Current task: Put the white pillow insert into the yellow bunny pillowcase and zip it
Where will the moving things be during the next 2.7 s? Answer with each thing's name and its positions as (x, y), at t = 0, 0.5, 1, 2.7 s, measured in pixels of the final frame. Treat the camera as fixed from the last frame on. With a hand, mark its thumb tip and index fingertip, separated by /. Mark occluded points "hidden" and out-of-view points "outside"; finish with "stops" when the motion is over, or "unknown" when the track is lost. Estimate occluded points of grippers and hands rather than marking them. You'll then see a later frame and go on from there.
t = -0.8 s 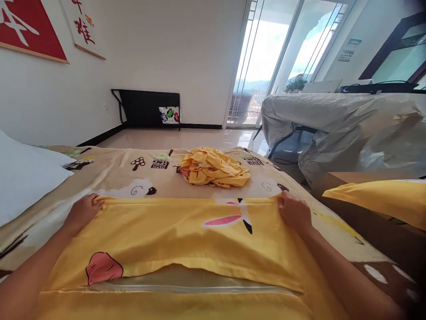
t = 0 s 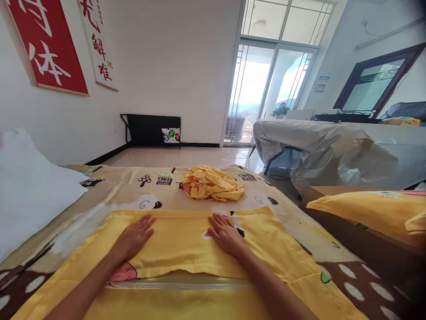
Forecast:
left hand: (149, 236)/(152, 223) (166, 234)/(172, 220) (114, 242)/(119, 230) outside
right hand: (213, 231)/(212, 221) (200, 231)/(198, 220) (248, 233)/(247, 223) outside

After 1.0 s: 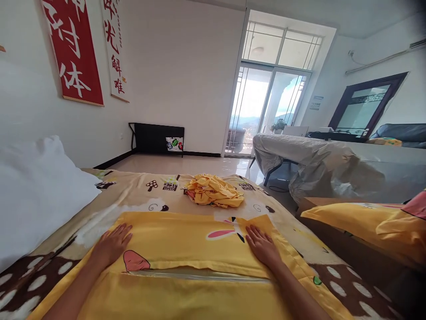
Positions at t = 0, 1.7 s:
left hand: (128, 236)/(131, 227) outside
right hand: (247, 236)/(246, 227) (224, 318)/(213, 314)

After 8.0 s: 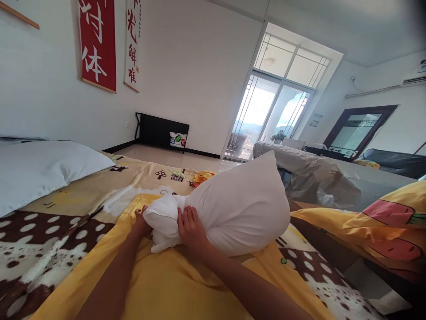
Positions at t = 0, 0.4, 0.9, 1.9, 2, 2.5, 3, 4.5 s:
yellow bunny pillowcase: hidden (183, 258) (172, 260) (148, 265) (145, 269) (174, 286) (192, 289) (192, 289)
white pillow insert: (230, 212) (233, 197) (267, 213) (258, 247) (257, 248) (259, 239) (252, 217) (259, 239)
right hand: (182, 223)/(178, 209) (211, 188)/(208, 185) (215, 191)/(217, 196) (207, 254)/(195, 237) (212, 283)/(199, 267) (207, 250)/(201, 231) (199, 209)/(191, 195) (208, 226)/(203, 218)

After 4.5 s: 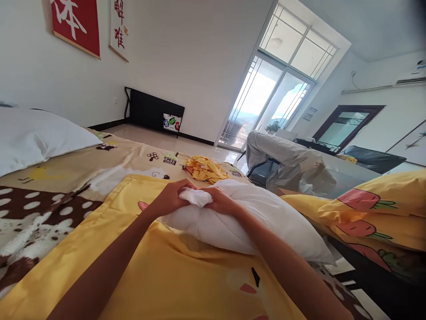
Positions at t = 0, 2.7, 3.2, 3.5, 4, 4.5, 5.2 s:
yellow bunny pillowcase: (180, 265) (180, 258) (175, 263) (182, 267) (183, 277) (191, 280) (178, 286)
white pillow insert: (246, 218) (244, 211) (253, 215) (255, 217) (263, 225) (262, 220) (268, 239)
left hand: (193, 201)/(194, 190) (179, 195)/(178, 198) (162, 232)/(172, 223) (166, 241)/(168, 240) (184, 241)/(180, 247) (201, 242)/(194, 249) (192, 238)/(188, 241)
right hand: (199, 205)/(195, 198) (188, 202)/(183, 200) (187, 196)/(179, 189) (197, 199)/(194, 200) (196, 245)/(188, 231) (223, 230)/(209, 215) (229, 250)/(216, 223)

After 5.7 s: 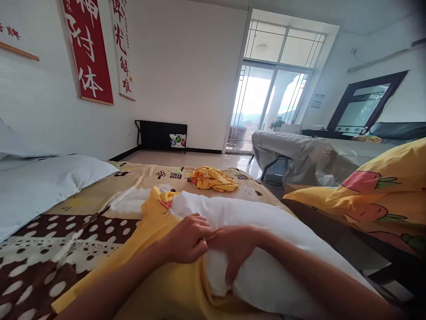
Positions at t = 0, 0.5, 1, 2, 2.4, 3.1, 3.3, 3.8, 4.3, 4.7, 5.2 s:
yellow bunny pillowcase: (163, 276) (151, 267) (138, 261) (154, 268) (161, 270) (182, 228) (177, 222) (184, 225) (195, 226) (198, 232) (198, 231)
white pillow insert: (266, 249) (255, 250) (258, 248) (262, 250) (266, 251) (261, 227) (259, 227) (257, 225) (257, 214) (252, 218) (248, 216)
left hand: (201, 241)/(197, 240) (182, 228)/(172, 236) (163, 200)/(171, 194) (174, 211)/(170, 213) (181, 199)/(177, 204) (193, 221)/(189, 224) (201, 223)/(194, 233) (197, 222)/(193, 232) (223, 212)/(218, 220) (194, 250)/(188, 256) (186, 243)/(188, 244)
right hand: (220, 270)/(204, 253) (196, 214)/(196, 206) (196, 228)/(199, 220) (212, 271)/(202, 242) (219, 272)/(203, 254) (211, 232)/(203, 215) (225, 236)/(213, 219) (229, 231)/(217, 220) (223, 212)/(224, 213) (231, 229)/(226, 225) (229, 229)/(225, 230)

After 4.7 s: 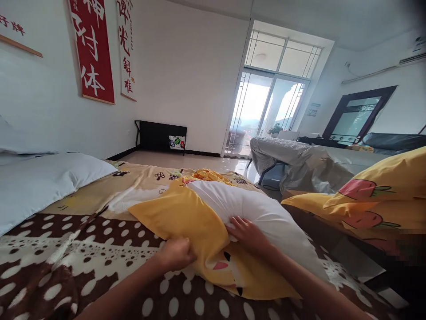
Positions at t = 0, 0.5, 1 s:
white pillow insert: (253, 222) (249, 220) (244, 220)
left hand: (195, 253)/(189, 260) (186, 246)/(188, 248) (203, 256)/(204, 261)
right hand: (232, 233)/(227, 229) (230, 233)/(226, 234) (221, 228)/(217, 229)

